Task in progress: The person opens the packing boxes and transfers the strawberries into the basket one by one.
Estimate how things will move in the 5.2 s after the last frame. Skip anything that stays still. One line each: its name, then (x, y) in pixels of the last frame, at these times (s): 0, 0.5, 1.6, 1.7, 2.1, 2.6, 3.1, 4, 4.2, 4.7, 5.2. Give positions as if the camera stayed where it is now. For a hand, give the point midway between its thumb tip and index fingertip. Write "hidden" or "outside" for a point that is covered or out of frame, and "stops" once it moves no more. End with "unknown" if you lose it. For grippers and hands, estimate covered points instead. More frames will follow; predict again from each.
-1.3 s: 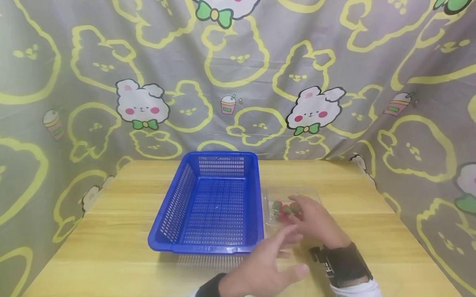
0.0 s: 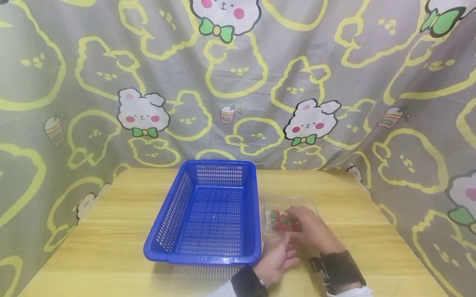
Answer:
left hand: (294, 236) (290, 234) (289, 236) (289, 236) (289, 236) (290, 238) (292, 240) (292, 240) (292, 240) (293, 240) (295, 247)
right hand: (288, 225) (285, 227) (282, 229) (281, 228) (282, 228) (291, 220) (290, 194) (291, 171) (290, 172) (292, 186) (300, 197)

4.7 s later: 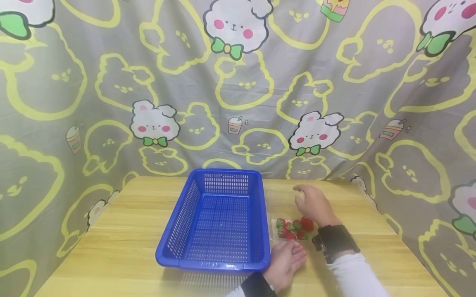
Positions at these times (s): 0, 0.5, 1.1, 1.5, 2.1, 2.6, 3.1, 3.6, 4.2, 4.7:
left hand: (300, 246) (302, 254) (315, 290) (244, 237) (158, 215) (175, 224) (178, 221) (179, 218) (179, 215) (180, 215)
right hand: (298, 193) (306, 205) (309, 212) (307, 216) (305, 220) (305, 223) (304, 225) (304, 223) (304, 221) (304, 218)

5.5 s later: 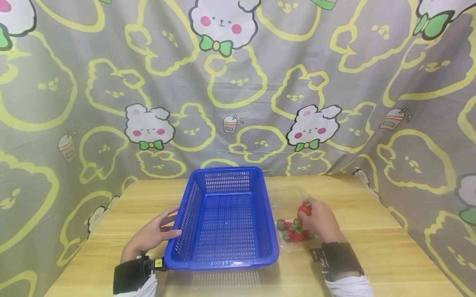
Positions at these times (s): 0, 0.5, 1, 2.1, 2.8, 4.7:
large red strawberry: (304, 211) (303, 210) (302, 209) (297, 207) (291, 206) (273, 206)
right hand: (303, 212) (302, 210) (300, 208) (296, 206) (289, 206) (270, 205)

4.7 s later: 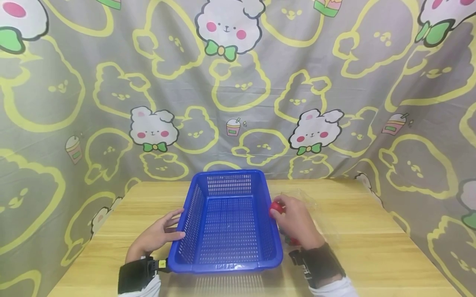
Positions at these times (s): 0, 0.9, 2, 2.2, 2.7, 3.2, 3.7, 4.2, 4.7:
large red strawberry: (277, 209) (267, 212) (250, 220) (247, 224) (247, 229) (247, 229) (250, 236) stops
right hand: (273, 208) (263, 210) (247, 221) (244, 226) (244, 232) (244, 232) (245, 227) (262, 216) (276, 215)

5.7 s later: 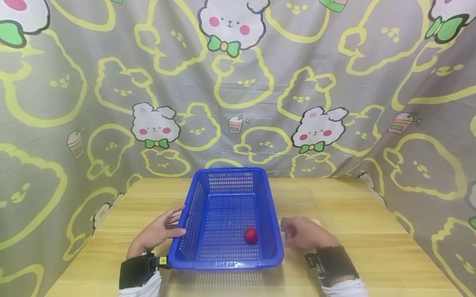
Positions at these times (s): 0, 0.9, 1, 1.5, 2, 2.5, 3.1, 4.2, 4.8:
right hand: (283, 242) (298, 238) (298, 239) (299, 240) (298, 240) (296, 237) (295, 235) (294, 228) (293, 225)

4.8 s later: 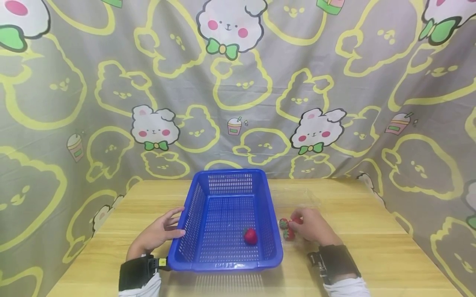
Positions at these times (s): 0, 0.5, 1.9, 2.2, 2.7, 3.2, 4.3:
red strawberry: (297, 220) (297, 219) (293, 215) (291, 213) (289, 212) (289, 212) (281, 213)
right hand: (293, 226) (291, 224) (290, 218) (289, 216) (286, 215) (285, 214) (277, 217)

